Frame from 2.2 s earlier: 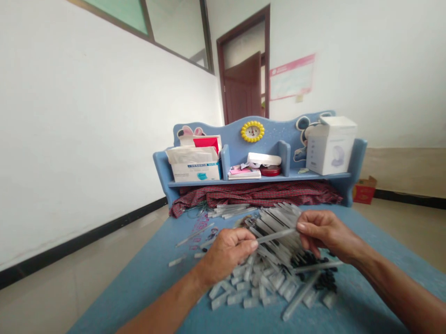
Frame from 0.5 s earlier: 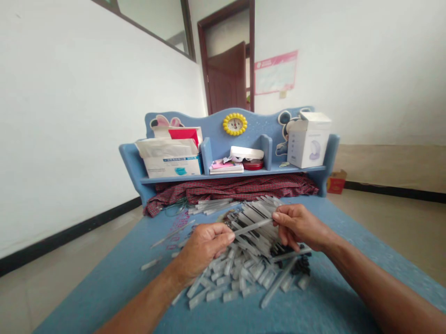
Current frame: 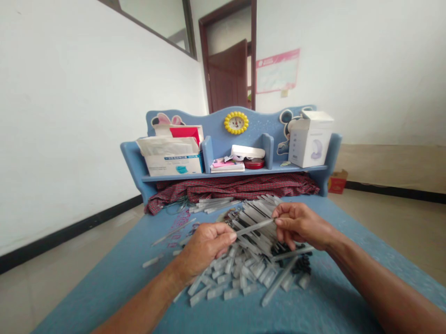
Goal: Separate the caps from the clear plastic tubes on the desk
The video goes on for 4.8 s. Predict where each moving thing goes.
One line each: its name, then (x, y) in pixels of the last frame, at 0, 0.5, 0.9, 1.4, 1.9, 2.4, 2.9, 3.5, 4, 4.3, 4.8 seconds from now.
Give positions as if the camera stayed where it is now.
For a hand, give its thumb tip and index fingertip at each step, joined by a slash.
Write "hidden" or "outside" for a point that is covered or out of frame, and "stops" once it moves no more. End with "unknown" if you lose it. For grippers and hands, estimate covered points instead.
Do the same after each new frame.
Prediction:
clear plastic pen tube: (254, 227) (253, 230) (248, 226) (247, 224) (251, 231) (255, 236) (233, 221) (235, 220) (249, 266) (253, 241) (257, 218)
thin pen refill: hidden hidden hidden hidden hidden hidden (273, 213) (262, 213) hidden hidden hidden
left hand: (238, 235)/(232, 247) (238, 233)/(231, 253) (235, 229)/(229, 249) (233, 229)/(228, 247) (240, 238)/(232, 252) (242, 241)/(235, 254) (214, 228)/(208, 237) (222, 225)/(213, 237) (244, 282)/(235, 292) unknown
right hand: (271, 221)/(275, 223) (274, 221)/(277, 222) (277, 211)/(280, 211) (290, 223)/(290, 224) (293, 223)/(293, 225) (274, 226)/(288, 238) (287, 208)/(296, 215) (273, 219)/(278, 220) (264, 270)/(273, 283) unknown

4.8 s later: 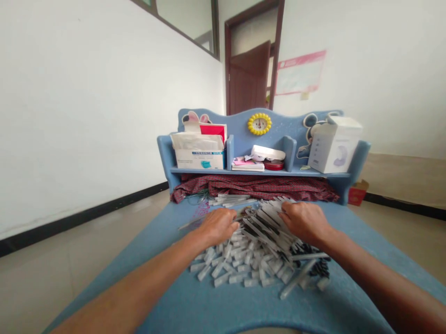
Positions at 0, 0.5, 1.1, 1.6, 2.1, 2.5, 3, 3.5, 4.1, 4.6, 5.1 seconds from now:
clear plastic pen tube: hidden hidden (243, 197) (273, 215) (270, 216) (270, 217) (271, 217) (269, 217) (268, 217) (235, 199) (263, 214)
thin pen refill: hidden hidden hidden hidden hidden hidden hidden hidden (292, 211) (278, 206) hidden
left hand: (237, 225)/(233, 227) (234, 209)/(232, 204) (230, 207)/(229, 211) (254, 228)/(256, 232) (252, 223)/(251, 235) (253, 224)/(251, 236) (254, 224)/(250, 237) (252, 223)/(247, 238) (250, 221)/(245, 235) (226, 206)/(220, 212) (249, 221)/(246, 230)
right hand: (283, 213)/(288, 216) (289, 205)/(298, 214) (298, 198)/(305, 210) (294, 202)/(300, 217) (293, 208)/(297, 219) (291, 207)/(294, 214) (291, 206)/(295, 219) (292, 209)/(297, 212) (293, 209)/(300, 205) (293, 217)/(291, 217) (325, 231)/(320, 231)

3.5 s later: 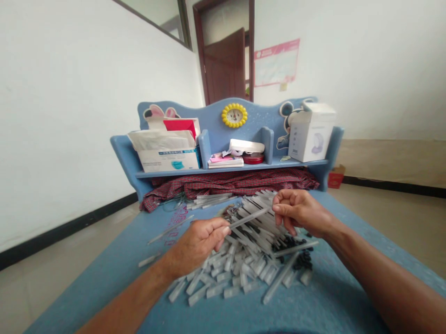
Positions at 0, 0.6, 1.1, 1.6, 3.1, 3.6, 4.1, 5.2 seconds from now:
clear plastic pen tube: (247, 219) (246, 220) (211, 203) (241, 216) hidden (268, 202) hidden hidden
thin pen refill: hidden (271, 209) (257, 206) hidden hidden hidden hidden hidden
left hand: (228, 229)/(224, 247) (226, 228)/(221, 244) (199, 213)/(195, 220) (224, 228)/(223, 237) unknown
right hand: (270, 208)/(276, 210) (271, 208)/(278, 202) (272, 215)/(271, 216) (306, 225)/(302, 226) unknown

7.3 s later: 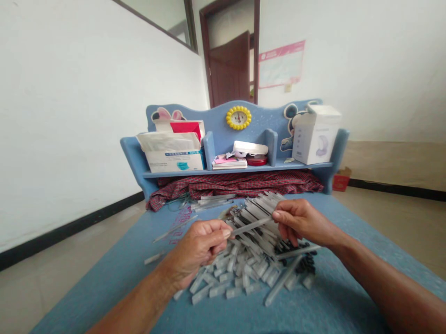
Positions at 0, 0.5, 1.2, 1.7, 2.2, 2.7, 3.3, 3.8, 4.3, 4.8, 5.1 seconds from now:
clear plastic pen tube: (249, 226) (251, 225) (214, 200) (233, 215) (243, 223) (256, 250) (268, 216) (274, 198) hidden hidden hidden
clear plastic pen tube: hidden hidden hidden hidden hidden hidden hidden hidden hidden (216, 206) (233, 209)
thin pen refill: hidden hidden (272, 194) (271, 207) hidden hidden hidden hidden hidden hidden hidden
left hand: (234, 232)/(233, 240) (234, 230)/(233, 240) (204, 209)/(197, 215) (221, 221)/(217, 228) (230, 228)/(225, 236) (245, 252)/(247, 260) unknown
right hand: (271, 213)/(279, 227) (272, 218)/(277, 219) (288, 191)/(294, 188) (288, 214)/(289, 216) (302, 231)/(305, 235) (267, 256)/(275, 260) unknown

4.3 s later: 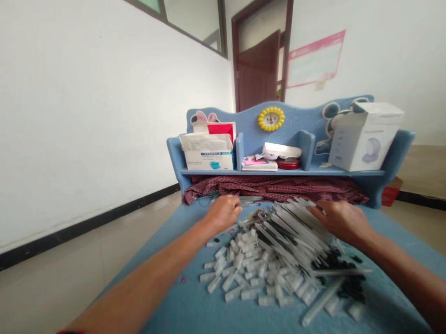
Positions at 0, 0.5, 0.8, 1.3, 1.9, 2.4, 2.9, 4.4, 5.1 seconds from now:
clear plastic pen tube: hidden (244, 204) (265, 210) (289, 229) (292, 226) (289, 227) (289, 230) (269, 224) (295, 250)
left hand: (242, 210)/(241, 213) (239, 205)/(238, 210) (255, 216)/(257, 220) (274, 237)/(277, 240) (274, 234)/(275, 246) (274, 234)/(273, 246) (277, 236)/(273, 250) (260, 228)/(256, 233) (284, 251)/(281, 260)
right hand: (311, 208)/(320, 215) (318, 207)/(326, 218) (310, 207)/(316, 221) (306, 220)/(320, 235) (316, 224)/(312, 220) (310, 217)/(312, 224) (308, 221)/(316, 231) (358, 249)/(355, 252) (305, 253)/(308, 249)

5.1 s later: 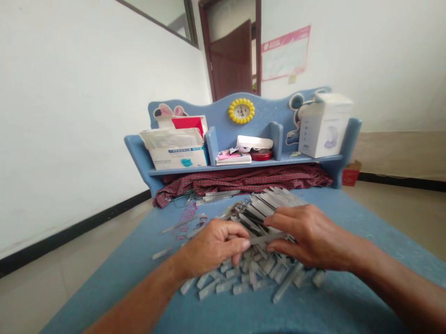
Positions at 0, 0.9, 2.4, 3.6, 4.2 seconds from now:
clear plastic pen tube: (263, 239) (294, 207) hidden hidden hidden
clear plastic pen tube: hidden hidden (259, 213) (261, 231) (259, 231)
left hand: (252, 243)/(251, 251) (193, 286)/(188, 300) (241, 223)/(245, 224) (249, 241)/(250, 253) (253, 246)/(249, 246)
right hand: (271, 241)/(276, 237) (306, 214)/(320, 225) (275, 203)/(290, 217) (271, 222)/(287, 230) (271, 219)/(281, 226)

